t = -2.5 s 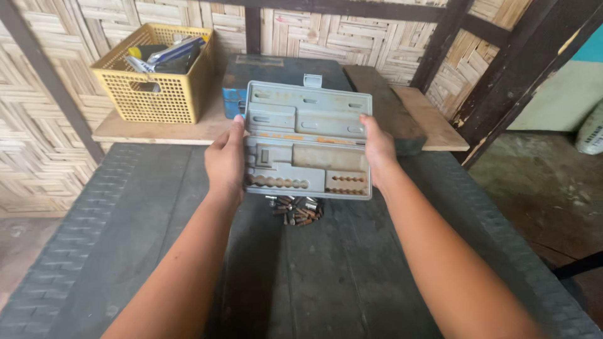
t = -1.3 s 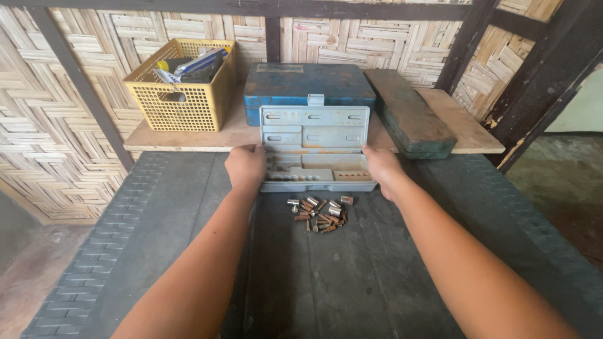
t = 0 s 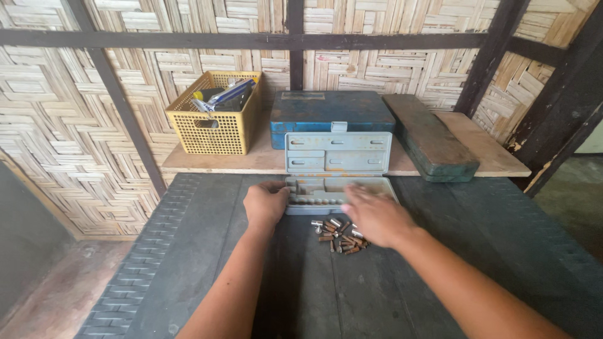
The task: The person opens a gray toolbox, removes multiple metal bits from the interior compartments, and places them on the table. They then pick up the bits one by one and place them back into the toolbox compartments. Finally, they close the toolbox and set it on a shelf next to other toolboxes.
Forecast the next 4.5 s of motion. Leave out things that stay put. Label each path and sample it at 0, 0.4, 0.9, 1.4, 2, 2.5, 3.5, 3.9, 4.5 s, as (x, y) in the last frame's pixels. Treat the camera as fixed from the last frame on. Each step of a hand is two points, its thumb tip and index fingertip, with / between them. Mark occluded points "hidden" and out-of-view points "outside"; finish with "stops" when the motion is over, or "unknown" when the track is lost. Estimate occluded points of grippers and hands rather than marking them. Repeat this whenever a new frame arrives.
small chrome socket: (335, 222) (335, 222) (335, 222) (336, 219) (346, 196) (339, 188) stops
large chrome socket: (372, 223) (372, 223) (372, 223) (372, 223) (372, 223) (372, 223) (371, 221) (342, 187) (295, 189)
left hand: (285, 189)/(281, 184) (286, 188)/(282, 185) (290, 188)/(282, 186) (306, 202)/(303, 195) (304, 196)/(297, 196) (300, 196)/(296, 194) (300, 197)/(297, 195) (282, 194)/(280, 181) (284, 193)/(277, 180)
right hand: (344, 204)/(348, 184) (296, 207)/(307, 184) (356, 213)/(353, 207) (339, 224)/(337, 213) (351, 201)/(347, 194) (340, 187)/(334, 178) (372, 228)/(363, 216) (342, 195)/(341, 187) (294, 190)/(298, 188)

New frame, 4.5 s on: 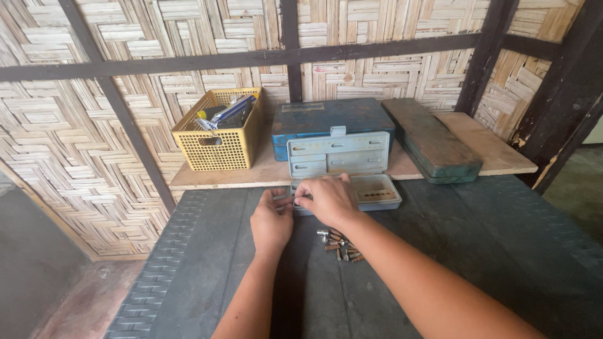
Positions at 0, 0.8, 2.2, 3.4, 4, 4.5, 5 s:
stepped chrome socket: (322, 233) (322, 233) (334, 193) stops
wide chrome socket: (362, 240) (362, 240) (362, 240) (359, 238) (319, 203) (307, 198) (306, 199)
right hand: (296, 201)/(300, 199) (314, 222)/(318, 221) (335, 193)/(333, 186) (362, 245)/(357, 233) (321, 206)/(321, 204) (309, 200)/(310, 196) (324, 207)/(323, 207)

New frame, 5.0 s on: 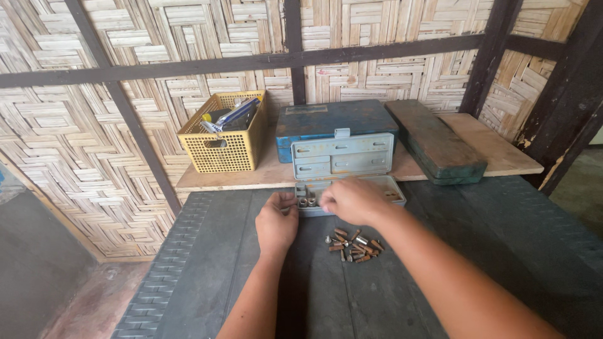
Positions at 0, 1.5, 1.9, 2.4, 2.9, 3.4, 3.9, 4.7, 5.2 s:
medium chrome socket: (362, 240) (333, 192) (334, 198) stops
rusty screwdriver bit: (377, 245) (377, 245) (377, 245) (377, 245) (377, 245) (377, 245) (370, 247) (374, 176) (369, 192)
right hand: (329, 210)/(328, 209) (332, 193)/(329, 188) (333, 201)/(330, 198) (330, 198)/(326, 194) (348, 195)/(346, 191) (360, 251)/(361, 242) (370, 252)/(371, 245) (372, 181)/(375, 176) (372, 193)/(373, 189)

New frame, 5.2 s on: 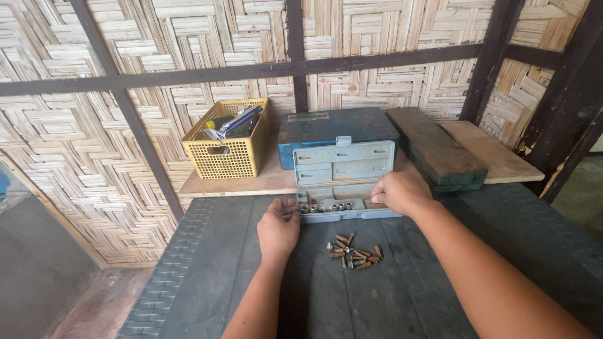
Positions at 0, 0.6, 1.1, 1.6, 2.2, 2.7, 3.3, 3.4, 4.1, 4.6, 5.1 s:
rusty screwdriver bit: (379, 251) (379, 251) (379, 251) (377, 196) (377, 199) stops
rusty screwdriver bit: hidden hidden hidden (363, 251) (363, 251) (363, 251) (363, 251) (363, 251) (358, 250) (385, 183) (382, 198)
right hand: (374, 200)/(374, 196) (374, 228)/(375, 225) (378, 256)/(382, 251) (378, 197)/(377, 195) (379, 195)/(374, 181) (372, 208)/(369, 202) (366, 252)/(364, 247) (365, 252)/(365, 246) (362, 253)/(360, 250) (383, 185)/(385, 180) (382, 195)/(384, 192)

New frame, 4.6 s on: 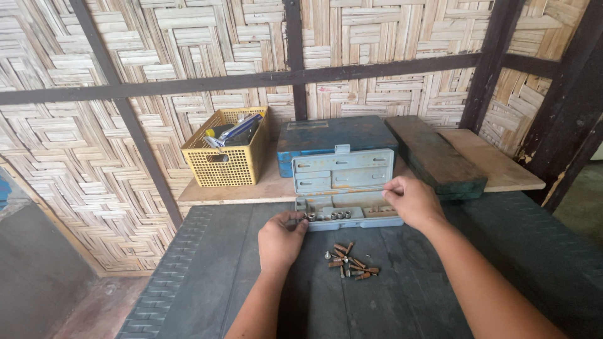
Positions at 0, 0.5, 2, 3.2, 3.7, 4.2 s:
rusty screwdriver bit: (384, 192) (382, 207) (382, 210) hidden hidden hidden
rusty screwdriver bit: (340, 248) (340, 248) (338, 248) (388, 201) (386, 207) (387, 207)
right hand: (382, 195)/(385, 190) (382, 205)/(384, 202) (343, 251)/(344, 247) (391, 202)/(388, 201) (389, 202)/(384, 203) (388, 206)/(386, 202)

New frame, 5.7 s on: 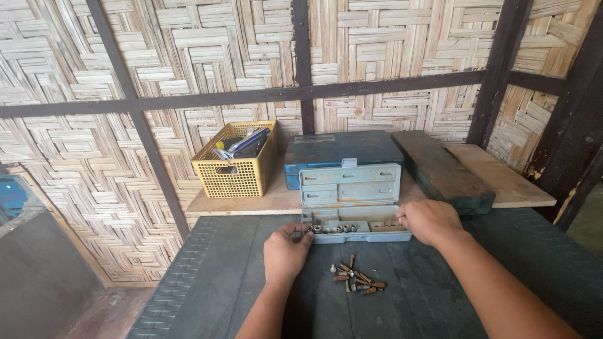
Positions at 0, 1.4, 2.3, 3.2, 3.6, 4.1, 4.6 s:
rusty screwdriver bit: (399, 220) (379, 224) hidden (382, 225) hidden hidden hidden
rusty screwdriver bit: (345, 267) (345, 267) (345, 267) (342, 266) (374, 208) (393, 217) (394, 219)
right hand: (402, 220)/(401, 217) (373, 224)/(377, 223) (352, 259)/(348, 250) (345, 268)/(348, 267) (372, 212)/(373, 208) (395, 213)/(395, 212) (397, 218)/(397, 215)

